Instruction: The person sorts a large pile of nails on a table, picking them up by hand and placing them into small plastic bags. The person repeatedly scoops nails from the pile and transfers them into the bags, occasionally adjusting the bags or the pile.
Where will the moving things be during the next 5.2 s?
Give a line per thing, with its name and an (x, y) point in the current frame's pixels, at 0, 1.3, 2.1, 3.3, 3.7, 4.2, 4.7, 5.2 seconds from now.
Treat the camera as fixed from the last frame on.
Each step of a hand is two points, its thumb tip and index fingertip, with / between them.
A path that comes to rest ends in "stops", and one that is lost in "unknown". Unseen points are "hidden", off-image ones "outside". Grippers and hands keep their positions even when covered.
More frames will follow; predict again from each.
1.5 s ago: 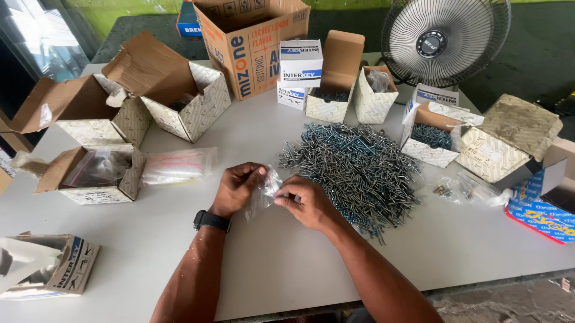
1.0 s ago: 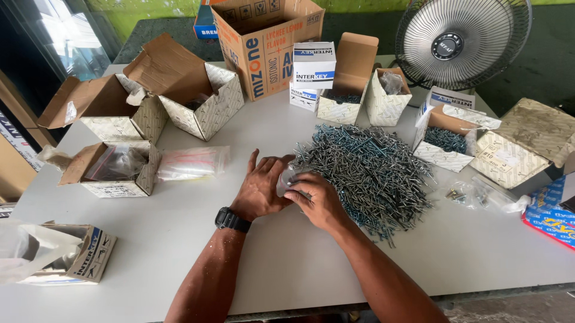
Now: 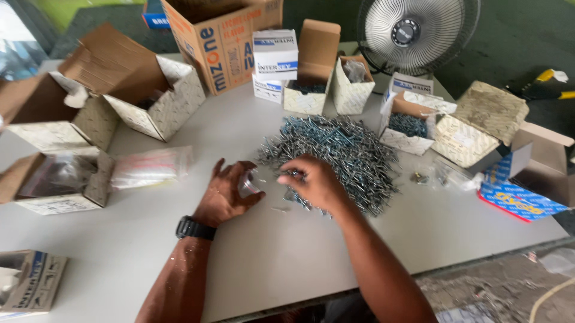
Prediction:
bunch of dark nails: hidden hidden hidden hidden (365, 129) (330, 120) (331, 122) (350, 126)
right hand: (282, 177)/(282, 170) (364, 135)/(365, 127) (357, 126)/(352, 122) (358, 131)/(359, 126) (369, 106)/(365, 118) (325, 126)/(328, 124) (326, 130)/(329, 129) (345, 125)/(341, 122)

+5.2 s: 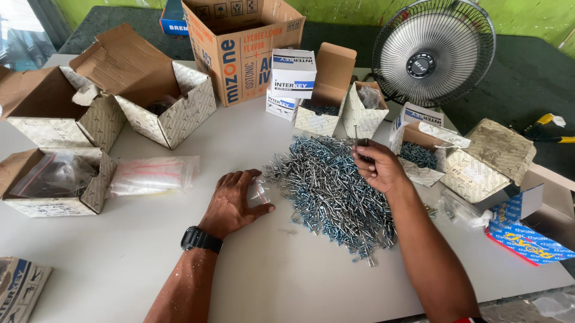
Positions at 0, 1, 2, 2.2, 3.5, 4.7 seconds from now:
bunch of dark nails: (363, 151) (345, 142) (323, 134) (326, 136) (321, 152) (330, 151)
right hand: (358, 149)/(354, 145) (331, 148)/(353, 153) (318, 140)/(319, 139) (323, 144)/(326, 147) (313, 154)/(317, 149) (324, 140)/(321, 142)

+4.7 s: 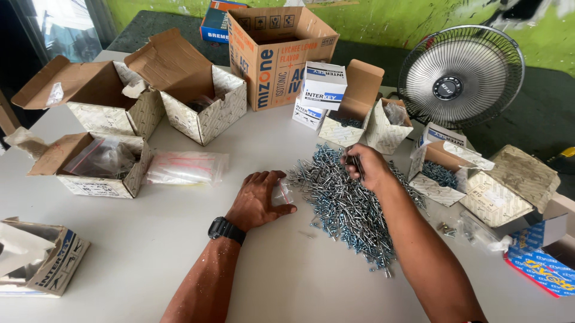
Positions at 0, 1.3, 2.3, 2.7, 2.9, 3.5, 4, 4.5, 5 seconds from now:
bunch of dark nails: (354, 163) (343, 162) (335, 168) (321, 175) (319, 175) (345, 154) (318, 165) (336, 158) (366, 166)
right hand: (349, 152)/(345, 153) (336, 154)/(337, 158) (330, 159)/(323, 156) (322, 178)/(318, 177) (325, 175)/(319, 175) (342, 145)/(338, 145) (315, 169)/(313, 170) (327, 167)/(328, 163) (363, 152)/(357, 148)

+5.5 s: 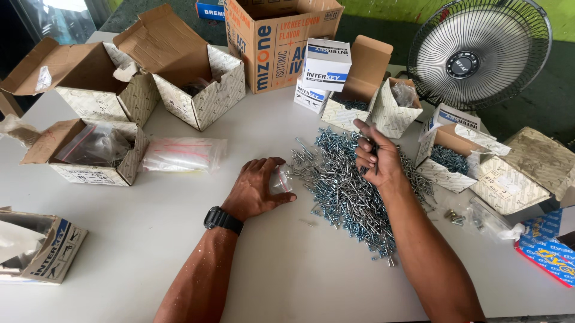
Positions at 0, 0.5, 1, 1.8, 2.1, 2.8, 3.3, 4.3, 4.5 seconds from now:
small clear zip bag: (280, 180) (280, 180) (287, 181) (283, 176) (285, 178) (272, 168) (271, 169) (287, 168) (288, 168)
bunch of dark nails: (370, 153) (370, 148) (312, 158) (291, 170) (293, 170) (273, 169) (272, 168) (286, 175) (285, 175)
left hand: (294, 198)/(284, 164) (293, 198)/(284, 164) (299, 199)/(287, 164) (291, 192)/(280, 164) (292, 192)/(281, 164) (285, 177)/(271, 153) (281, 172)/(265, 140) (278, 168)/(275, 166) (275, 175)/(274, 167)
right hand: (371, 130)/(357, 120) (396, 132)/(368, 121) (336, 134)/(317, 137) (299, 149)/(302, 137) (305, 142)/(305, 133) (276, 155)/(274, 141) (276, 174)/(277, 168) (295, 181)/(300, 151) (297, 177)/(303, 156)

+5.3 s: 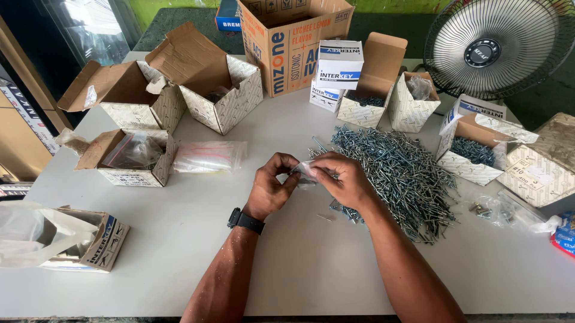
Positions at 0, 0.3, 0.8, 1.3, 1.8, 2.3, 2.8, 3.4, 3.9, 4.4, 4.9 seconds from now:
bunch of dark nails: (305, 180) (310, 188) (305, 185) (295, 183) (293, 183) (299, 179) (295, 178) stops
bunch of dark nails: hidden hidden hidden hidden hidden hidden hidden hidden (350, 136) (366, 141) (371, 147)
left hand: (298, 175)/(297, 166) (307, 177)/(302, 164) (303, 172)/(303, 168) (292, 165)/(293, 166) (285, 159)/(287, 163) (299, 179)/(298, 172) (310, 190)/(287, 148) (309, 191)/(294, 161) (303, 188)/(292, 160) (312, 190)/(295, 159) (316, 189)/(295, 160)
right hand: (315, 168)/(309, 170) (318, 173)/(316, 172) (324, 161)/(324, 157) (315, 166)/(312, 158) (314, 170)/(310, 165) (316, 163)/(315, 161) (311, 167)/(313, 164) (341, 147)/(348, 149) (344, 140)/(347, 141) (365, 150)/(360, 141) (369, 153)/(368, 156)

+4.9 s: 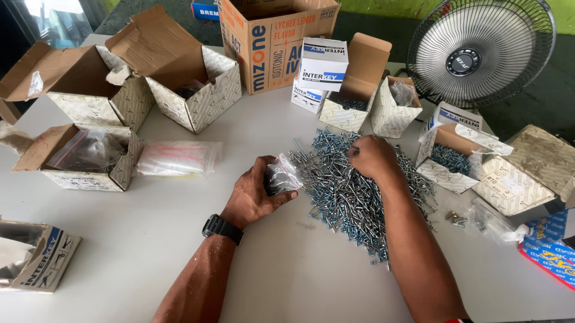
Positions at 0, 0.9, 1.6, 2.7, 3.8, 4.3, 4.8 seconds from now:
bunch of dark nails: (354, 152) (345, 147) (349, 148) (341, 161) (349, 152) (340, 166) (359, 145)
right hand: (352, 157)/(350, 160) (331, 160)/(330, 153) (337, 148)/(339, 142) (342, 164)/(344, 163) (348, 149)/(339, 142) (338, 174)/(336, 174) (355, 130)/(357, 131)

